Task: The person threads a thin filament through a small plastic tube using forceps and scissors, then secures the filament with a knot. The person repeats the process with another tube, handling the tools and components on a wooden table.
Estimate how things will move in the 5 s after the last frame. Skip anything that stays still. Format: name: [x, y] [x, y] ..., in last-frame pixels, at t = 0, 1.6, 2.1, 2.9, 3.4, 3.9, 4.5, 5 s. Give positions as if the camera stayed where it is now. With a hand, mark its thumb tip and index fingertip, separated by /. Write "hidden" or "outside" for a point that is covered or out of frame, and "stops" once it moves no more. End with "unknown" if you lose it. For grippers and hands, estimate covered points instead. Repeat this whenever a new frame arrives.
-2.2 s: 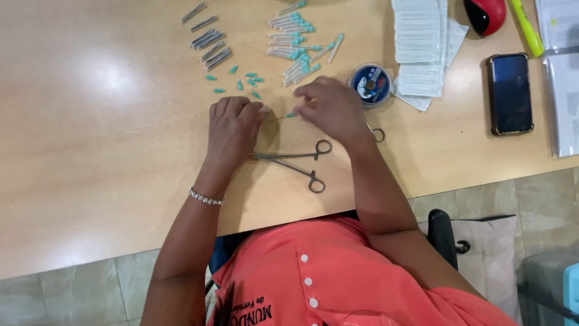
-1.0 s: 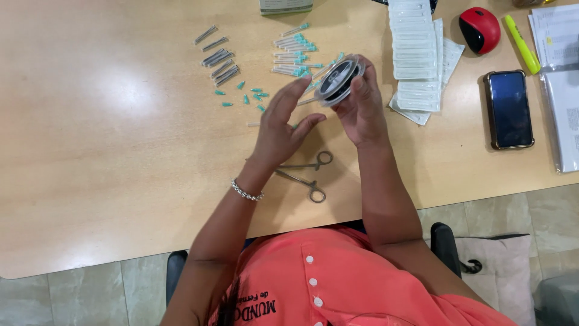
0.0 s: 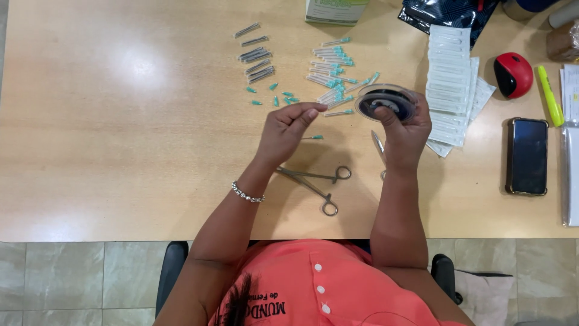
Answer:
round blue filament spool: [385, 103] [354, 191] [348, 185] [350, 187] [353, 169] [381, 121] [386, 115] [387, 116]
thin dark filament strand: [342, 102] [181, 115] [184, 160] [236, 155] [243, 148] [243, 142] [247, 138] [244, 137]
right hand: [377, 107]/[398, 97] [342, 166]/[325, 166] [334, 165]/[324, 167] [331, 168]/[328, 173] [341, 149]/[334, 143] [377, 113]/[384, 97] [389, 99]/[397, 97] [392, 170]/[396, 156]

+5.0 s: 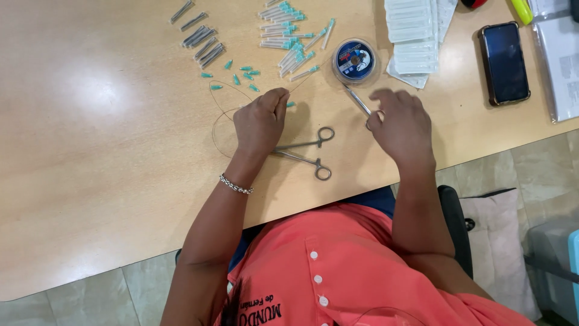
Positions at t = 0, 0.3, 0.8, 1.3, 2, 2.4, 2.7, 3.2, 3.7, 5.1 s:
small steel scissors: [362, 105] [363, 114] [331, 124] [316, 111] [359, 108] [367, 116] stops
needle with green hub: [290, 105] [290, 105] [290, 105] [290, 105] [290, 105] hidden hidden hidden [264, 84] [257, 85]
thin dark filament strand: [214, 125] [215, 123] [213, 125] [212, 125] [209, 131] [234, 116] [238, 116] [242, 111] [307, 122] [279, 123]
left hand: [286, 96]/[284, 93] [287, 99]/[285, 96] [284, 98]/[283, 95] [282, 95]/[281, 94] [267, 83]/[270, 82] [299, 110]/[298, 115] [288, 95]/[294, 105] [289, 112]/[294, 105] [252, 85]/[256, 80] [251, 83]/[254, 79]
right hand: [373, 116]/[373, 100] [379, 130]/[381, 115] [325, 139]/[335, 139] [309, 125]/[317, 127] [361, 132]/[364, 125] [297, 113]/[300, 103] [307, 100]/[309, 95] [303, 98]/[302, 90] [300, 85]/[298, 80] [288, 96]/[289, 102]

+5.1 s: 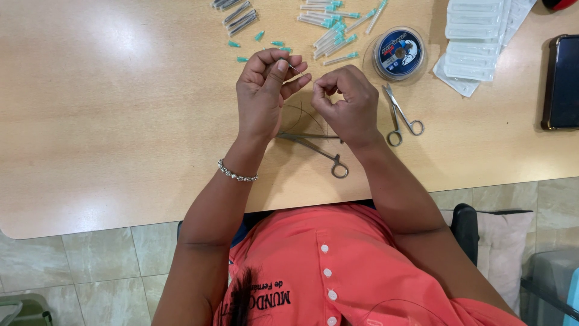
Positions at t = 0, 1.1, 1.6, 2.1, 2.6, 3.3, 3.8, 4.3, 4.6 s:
needle with green hub: [289, 65] [291, 66] [289, 65] [288, 64] [283, 62] [279, 60] [278, 59] [301, 71] [321, 90]
thin dark filament strand: [306, 110] [307, 111] [306, 111] [306, 111] [303, 110] [298, 111] [294, 115] [298, 112] [254, 93]
left hand: [284, 62]/[288, 57] [283, 63]/[287, 57] [281, 62]/[284, 56] [279, 62]/[282, 54] [275, 59]/[274, 46] [274, 58]/[268, 41] [273, 58]/[266, 40] [300, 74]/[295, 59] [322, 93]/[319, 87]
right hand: [322, 83]/[321, 89] [321, 82]/[321, 87] [310, 81]/[314, 78] [305, 90]/[323, 70] [308, 84]/[315, 82] [305, 86]/[311, 84] [307, 88]/[313, 87] [317, 78]/[323, 70] [328, 77]/[329, 77]

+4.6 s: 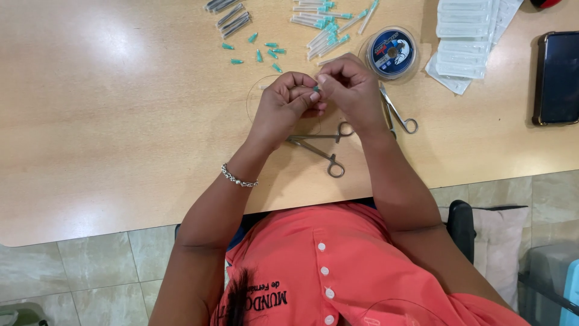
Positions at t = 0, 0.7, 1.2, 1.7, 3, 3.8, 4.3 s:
needle with green hub: [316, 91] [316, 94] [317, 97] [315, 100] [320, 115] [318, 110] [320, 109]
thin dark filament strand: [249, 95] [321, 75] [339, 72] [314, 67] [345, 56] [325, 55] [324, 56]
left hand: [317, 94]/[314, 87] [315, 96]/[319, 88] [318, 98]/[320, 90] [317, 97]/[316, 90] [324, 106]/[324, 98] stops
right hand: [322, 77]/[323, 78] [353, 56]/[347, 57] [395, 34]/[395, 40] [320, 79]/[319, 74] [313, 88]/[312, 82] [313, 90]/[316, 94] [326, 78]/[326, 78]

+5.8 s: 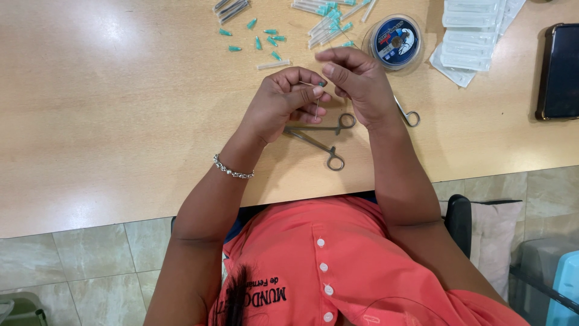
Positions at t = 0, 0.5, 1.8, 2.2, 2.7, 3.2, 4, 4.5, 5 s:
long steel forceps: [311, 136] [311, 136] [306, 104] [295, 101] [296, 98] [298, 97] stops
needle with green hub: [319, 94] [283, 52] [274, 48] [278, 49] [286, 51] [288, 52] [289, 53] [288, 55] [294, 57]
thin dark filament strand: [326, 43] [325, 68] [320, 65] [319, 64] [320, 62] [321, 61] [321, 59] [320, 58] [313, 58]
left hand: [321, 90]/[319, 83] [284, 57]/[284, 54] [267, 48]/[264, 50] [273, 51]/[269, 52] [280, 54]/[273, 56] [282, 54]/[285, 53] [283, 56]/[286, 63] [283, 54]/[290, 61] [286, 58]/[289, 63]
right hand: [325, 68]/[320, 55] [336, 153]/[330, 105] [290, 159]/[295, 153] [274, 154]/[293, 147] [275, 147]/[296, 147] [276, 147]/[300, 148] [283, 147]/[302, 149] [295, 150]/[303, 156] [281, 144]/[308, 141]

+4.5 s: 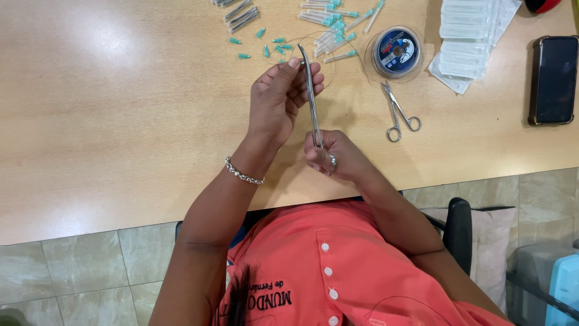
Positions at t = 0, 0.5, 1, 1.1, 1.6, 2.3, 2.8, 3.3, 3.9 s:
long steel forceps: [312, 103] [311, 102] [321, 109] [326, 116] [310, 144] stops
needle with green hub: [302, 62] [308, 63] [311, 60] [303, 55] [281, 43] [341, 86] [317, 75] hidden hidden
thin dark filament strand: [332, 65] [327, 65] [336, 66] [333, 69] [329, 71] [302, 47] [425, 76] [427, 78] [430, 79]
left hand: [297, 61]/[304, 68] [301, 65]/[303, 70] [302, 63]/[309, 65] [292, 57]/[299, 57] [273, 46]/[282, 45] [325, 83]/[329, 88] [310, 77]/[312, 80] [147, 22]/[146, 18] [312, 68]/[316, 71]
right hand: [307, 152]/[313, 159] [290, 148]/[317, 145] [308, 169]/[317, 155] [312, 175]/[324, 154] [338, 176]/[340, 135] [336, 93]/[341, 82] [521, 97]/[534, 81] outside [324, 64]/[328, 69]

